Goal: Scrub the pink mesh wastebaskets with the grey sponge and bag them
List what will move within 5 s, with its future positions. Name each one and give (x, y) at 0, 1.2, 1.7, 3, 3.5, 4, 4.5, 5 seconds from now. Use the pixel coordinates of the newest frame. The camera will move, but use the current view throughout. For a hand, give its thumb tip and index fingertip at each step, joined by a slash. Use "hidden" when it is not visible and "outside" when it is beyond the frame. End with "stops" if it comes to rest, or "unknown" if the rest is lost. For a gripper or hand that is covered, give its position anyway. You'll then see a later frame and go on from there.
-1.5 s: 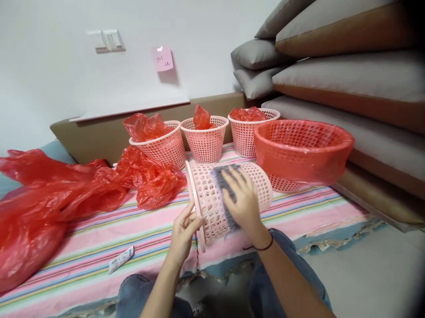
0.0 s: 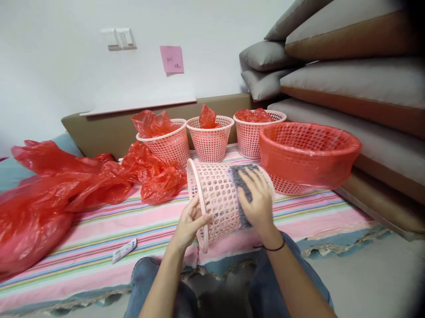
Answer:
grey sponge: (247, 191) (261, 188) (255, 190) (252, 190) (258, 191) (244, 189) (214, 195) (263, 181)
left hand: (215, 214)/(211, 186) (219, 241)/(222, 213) (216, 215)/(213, 193) (216, 245)/(216, 219) (211, 212)/(213, 198) (214, 231)/(216, 210) (215, 227)/(216, 213) (214, 238)/(218, 213)
right hand: (240, 188)/(238, 172) (259, 177)/(258, 165) (252, 183)/(251, 169) (250, 181)/(250, 167) (255, 182)/(254, 170) (242, 182)/(240, 168) (207, 194)/(198, 179) (260, 167)/(258, 159)

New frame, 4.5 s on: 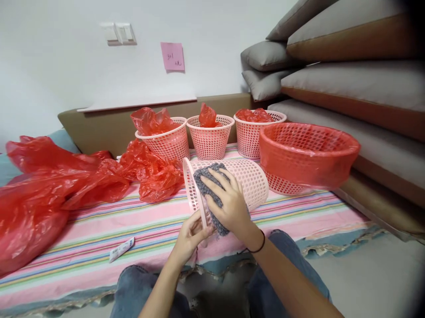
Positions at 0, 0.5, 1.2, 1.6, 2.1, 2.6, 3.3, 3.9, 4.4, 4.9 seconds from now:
pink mesh wastebasket: (224, 191) (226, 192) (218, 188) (218, 191) (223, 190) (222, 194) (218, 188) (215, 190) (216, 192) (224, 193)
grey sponge: (214, 193) (263, 181) (211, 190) (253, 181) (224, 186) (252, 182) (239, 184) (248, 184) (220, 190) (222, 191)
left hand: (214, 226)/(215, 212) (214, 237)/(218, 212) (208, 212)/(207, 192) (206, 230)/(210, 212) (203, 215)/(206, 195) (203, 238)/(207, 216) (226, 231)/(218, 190) (209, 224)/(204, 193) (214, 219)/(207, 190) (217, 239)/(210, 198)
right hand: (207, 193)/(199, 178) (260, 166)/(258, 158) (203, 190)/(196, 174) (249, 168)/(248, 159) (219, 183)/(213, 169) (250, 171)/(248, 161) (237, 178)/(234, 163) (248, 173)/(246, 162) (218, 188)/(212, 172) (216, 188)/(209, 173)

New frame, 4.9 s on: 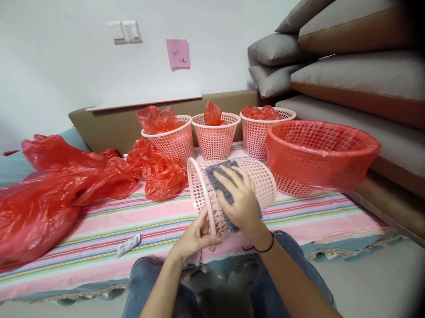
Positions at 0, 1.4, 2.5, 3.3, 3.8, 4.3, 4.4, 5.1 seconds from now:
grey sponge: (228, 191) (270, 185) (251, 185) (264, 183) (223, 191) (266, 185) (260, 185) (266, 184)
left hand: (222, 240)/(215, 197) (223, 244)/(222, 206) (219, 234)/(218, 203) (204, 201)/(194, 181) (204, 210)/(201, 192) (209, 227)/(207, 209) (208, 226)/(208, 209) (213, 222)/(214, 209)
right hand: (222, 188)/(214, 173) (269, 170)/(269, 160) (248, 177)/(245, 164) (262, 173)/(262, 161) (217, 192)/(210, 176) (268, 172)/(268, 162) (258, 173)/(258, 161) (266, 171)/(266, 161)

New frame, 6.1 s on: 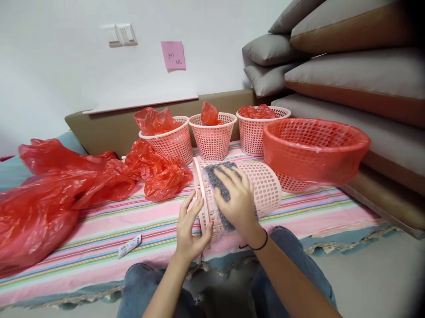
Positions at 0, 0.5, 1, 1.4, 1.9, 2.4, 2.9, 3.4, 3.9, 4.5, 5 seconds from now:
pink mesh wastebasket: (234, 193) (228, 195) (225, 194) (227, 192) (224, 193) (230, 191) (231, 193) (232, 194) (234, 206) (245, 236) (261, 266)
grey sponge: (226, 191) (267, 184) (254, 184) (226, 188) (253, 182) (237, 183) (237, 186) (256, 183) (275, 195) (244, 249) (296, 244)
left hand: (209, 220)/(205, 200) (219, 221)/(203, 192) (212, 209)/(209, 189) (217, 222)/(212, 204) (212, 206)/(200, 181) (210, 209)/(205, 187) (213, 213)/(202, 192) (214, 220)/(210, 215) (215, 228)/(210, 210) (208, 284)/(211, 258) (208, 244)/(196, 210)
right hand: (218, 186)/(213, 171) (266, 170)/(265, 161) (252, 173)/(249, 161) (222, 183)/(217, 168) (252, 172)/(250, 161) (232, 176)/(228, 162) (230, 182)/(224, 167) (254, 171)/(252, 160) (275, 183)/(274, 171) (239, 248)/(229, 221) (286, 230)/(283, 209)

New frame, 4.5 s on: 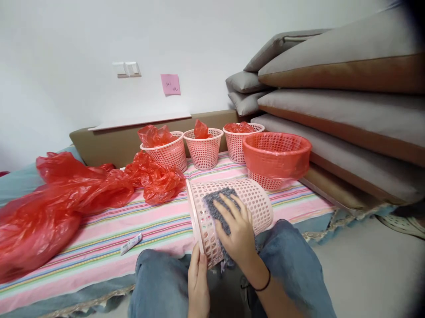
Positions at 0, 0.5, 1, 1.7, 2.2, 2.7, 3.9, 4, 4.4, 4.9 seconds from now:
pink mesh wastebasket: (228, 217) (233, 224) (233, 218) (228, 217) (227, 213) (211, 213) (226, 215) stops
grey sponge: (224, 218) (261, 216) (230, 215) (213, 217) (209, 209) (197, 218) (209, 217) (209, 217) (254, 210) (231, 211)
left hand: (201, 250)/(204, 237) (200, 213)/(191, 193) (202, 225)/(194, 203) (199, 243)/(193, 220) (199, 237)/(192, 223) (181, 236)/(160, 218) (186, 231)/(184, 217) (186, 231)/(185, 216) (188, 226)/(187, 212) (189, 226)/(185, 213)
right hand: (221, 219)/(214, 201) (254, 207)/(252, 194) (222, 211)/(216, 196) (204, 224)/(195, 205) (200, 213)/(193, 197) (191, 228)/(180, 209) (199, 223)/(191, 203) (199, 223)/(192, 204) (250, 201)/(250, 189) (223, 208)/(219, 192)

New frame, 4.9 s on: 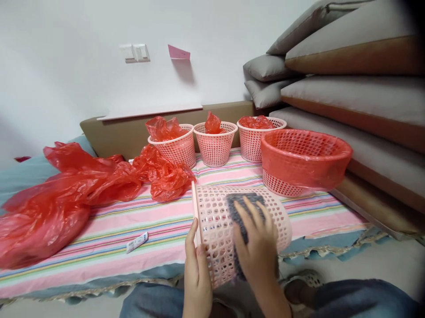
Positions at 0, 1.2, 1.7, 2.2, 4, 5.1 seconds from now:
pink mesh wastebasket: (239, 228) (235, 231) (237, 235) (237, 229) (240, 240) (242, 222)
grey sponge: (248, 228) (255, 219) (273, 218) (270, 214) (237, 233) (259, 220)
left hand: (198, 242)/(192, 221) (202, 249)/(197, 229) unknown
right hand: (238, 222)/(234, 202) (251, 207)/(248, 191) (268, 204)/(265, 191) (267, 202)/(265, 189) (226, 225)/(218, 205) (250, 212)/(246, 195)

